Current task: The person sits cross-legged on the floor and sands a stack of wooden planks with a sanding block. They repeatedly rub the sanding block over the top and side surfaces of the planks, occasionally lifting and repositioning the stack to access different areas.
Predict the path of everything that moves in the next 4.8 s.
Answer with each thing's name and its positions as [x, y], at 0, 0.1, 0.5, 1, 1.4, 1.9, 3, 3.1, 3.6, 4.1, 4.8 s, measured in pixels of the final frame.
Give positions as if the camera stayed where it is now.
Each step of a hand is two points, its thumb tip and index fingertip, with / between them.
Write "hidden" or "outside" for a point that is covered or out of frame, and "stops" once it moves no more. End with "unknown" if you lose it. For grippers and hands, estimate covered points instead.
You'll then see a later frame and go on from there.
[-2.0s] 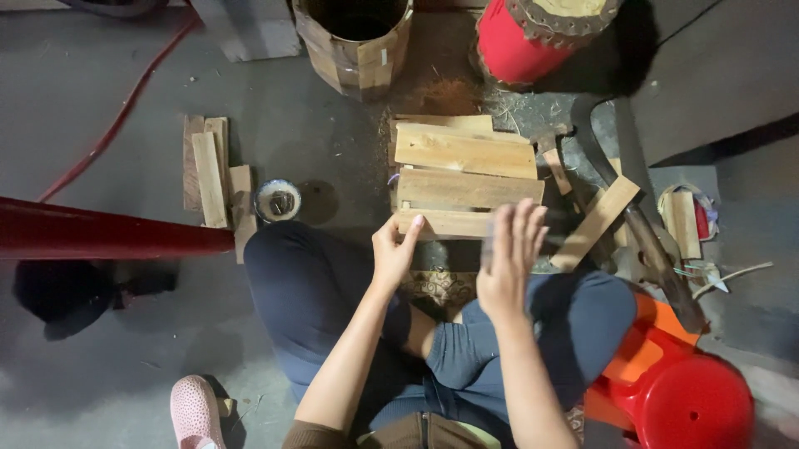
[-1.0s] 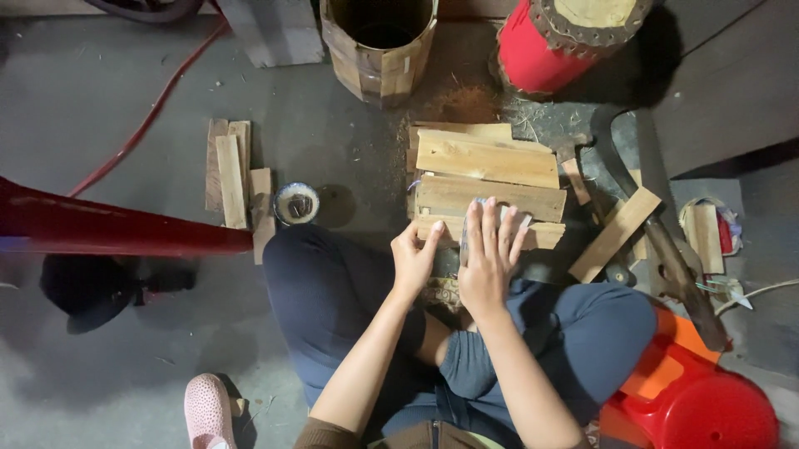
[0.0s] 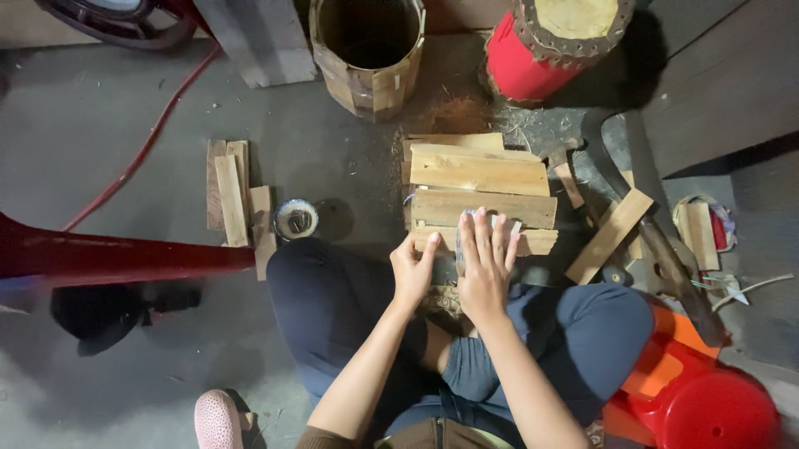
maroon sandpaper with white printed back: [486, 239] [485, 234] [483, 240] [482, 234] [481, 240] [482, 246] [488, 248] [527, 263] [560, 218] [565, 224] [569, 225]
left hand: [435, 237]/[433, 245] [435, 235]/[435, 244] [434, 232]/[432, 242] [434, 230]/[432, 242] [434, 232]/[432, 242] [436, 232]/[433, 243] [439, 217]/[436, 211] [432, 214]/[434, 213] [427, 210]/[433, 215] [439, 220]/[443, 228] [439, 221]/[442, 229]
right hand: [473, 254]/[461, 216] [473, 248]/[462, 210] [473, 254]/[458, 216] [469, 246]/[457, 211] [466, 250]/[454, 216] [469, 257]/[455, 223] [456, 249]/[462, 222] [492, 271]/[507, 243] [560, 214]/[569, 201] [560, 214]/[572, 201] [563, 214]/[567, 197]

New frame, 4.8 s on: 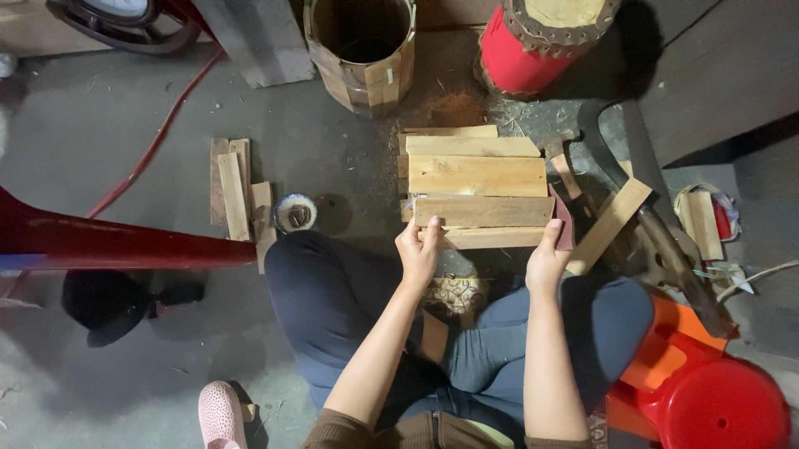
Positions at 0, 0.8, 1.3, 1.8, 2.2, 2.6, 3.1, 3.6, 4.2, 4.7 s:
maroon sandpaper with white printed back: [562, 220] [488, 212] [482, 208] [479, 212] [479, 205] [478, 206] [479, 224] stops
right hand: [555, 208]/[560, 192] [474, 222]/[470, 188] [462, 220]/[461, 185] [458, 222]/[459, 189] [453, 220]/[459, 181] [453, 219]/[457, 180] [468, 235]/[458, 201] [466, 234]/[459, 201] [471, 242]/[455, 208] [471, 244]/[455, 209]

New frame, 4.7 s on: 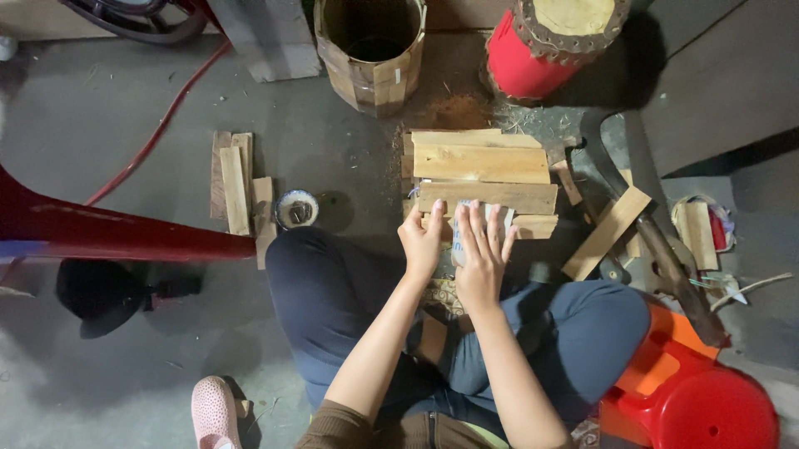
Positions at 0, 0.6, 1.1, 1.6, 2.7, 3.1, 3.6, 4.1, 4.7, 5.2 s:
left hand: [441, 205]/[442, 213] [442, 203]/[444, 211] [442, 202]/[443, 210] [445, 204]/[444, 211] [448, 203]/[448, 205] [448, 205]/[446, 208] [386, 201]/[373, 187] [304, 254]/[271, 259] unknown

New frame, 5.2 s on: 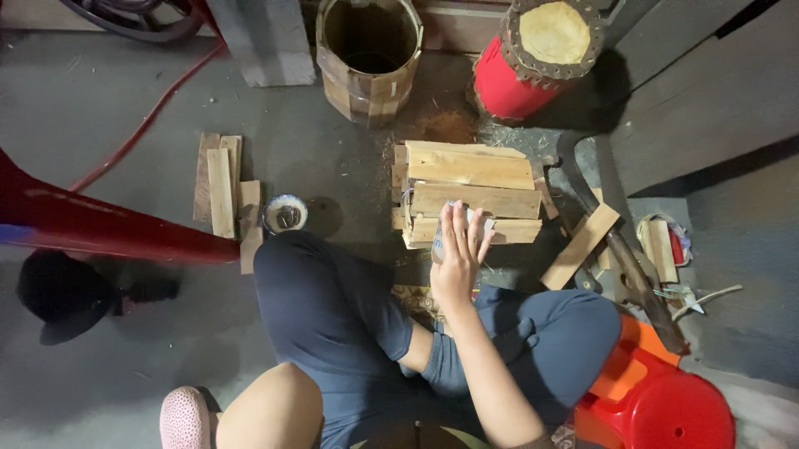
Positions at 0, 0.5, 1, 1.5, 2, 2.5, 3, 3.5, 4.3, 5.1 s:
maroon sandpaper with white printed back: [461, 231] [460, 231] [462, 229] [462, 231] [473, 229] [474, 216] [467, 219] stops
left hand: [145, 433]/[136, 428] [200, 400]/[174, 375] [397, 217]/[395, 218] [419, 194]/[421, 204] [422, 196]/[428, 217] stops
right hand: [449, 248]/[446, 208] [449, 249]/[445, 207] [450, 248]/[446, 206] [448, 244]/[444, 206] [463, 243]/[457, 203] [465, 228]/[457, 190] [458, 224]/[448, 195] [455, 225]/[448, 197] [450, 232]/[447, 199] [447, 232]/[446, 199]

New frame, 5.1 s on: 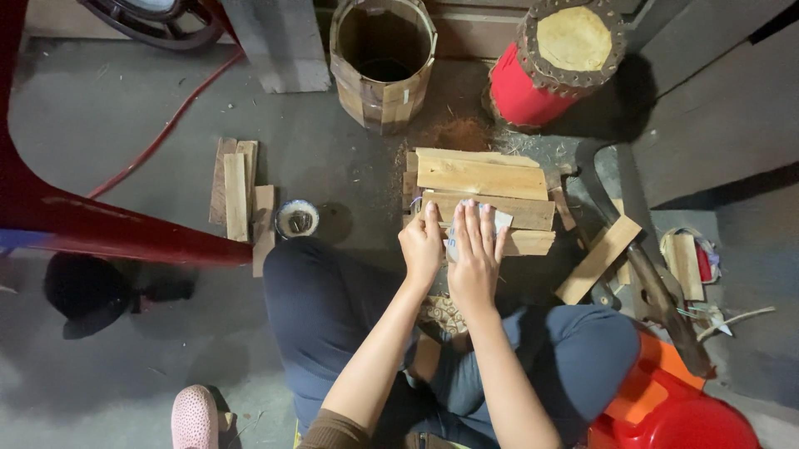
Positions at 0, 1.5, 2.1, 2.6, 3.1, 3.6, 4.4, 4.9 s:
maroon sandpaper with white printed back: [477, 232] [486, 206] [486, 203] [482, 208] [481, 204] [493, 236] [490, 232] [503, 204]
right hand: [459, 243]/[457, 209] [449, 217]/[461, 183] [452, 212]/[462, 180] [450, 215]/[459, 182] [449, 210]/[458, 180] [458, 240]/[473, 212] [459, 239]/[472, 210] [466, 212]/[478, 180]

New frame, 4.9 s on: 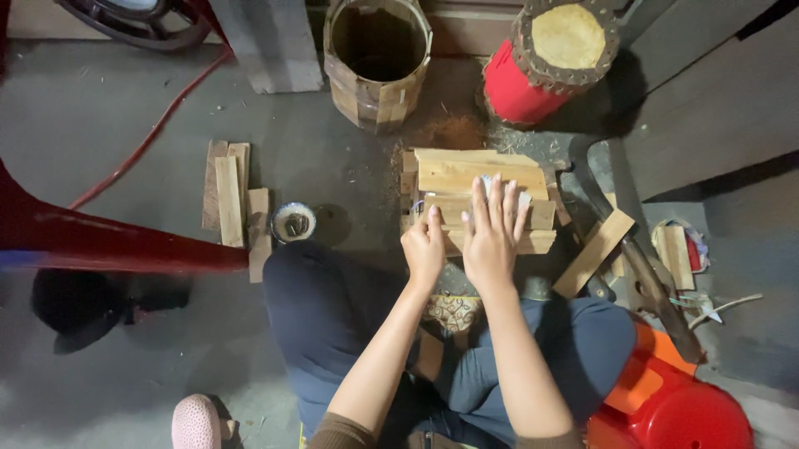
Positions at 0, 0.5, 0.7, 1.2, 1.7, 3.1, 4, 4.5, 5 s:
curved assembly of light wooden planks: [484, 201] [487, 199] [489, 198] [486, 203] [492, 211] [482, 213] stops
maroon sandpaper with white printed back: [501, 203] [498, 200] [500, 204] [528, 204] [581, 220] [558, 256] [577, 227] [567, 233] [563, 247]
left hand: [437, 208]/[440, 232] [437, 208]/[440, 231] [437, 207]/[442, 230] [435, 210]/[440, 226] [430, 195]/[431, 199] [411, 214]/[423, 211] [419, 210]/[430, 209] [422, 220]/[437, 216] [415, 216]/[431, 213]
right hand: [463, 212]/[475, 180] [464, 199]/[480, 170] [461, 204]/[478, 174] [498, 199]/[511, 172] [571, 204]/[571, 204] [552, 244]/[556, 227] [568, 209]/[567, 211] [557, 222]/[567, 210] [560, 236]/[565, 220]

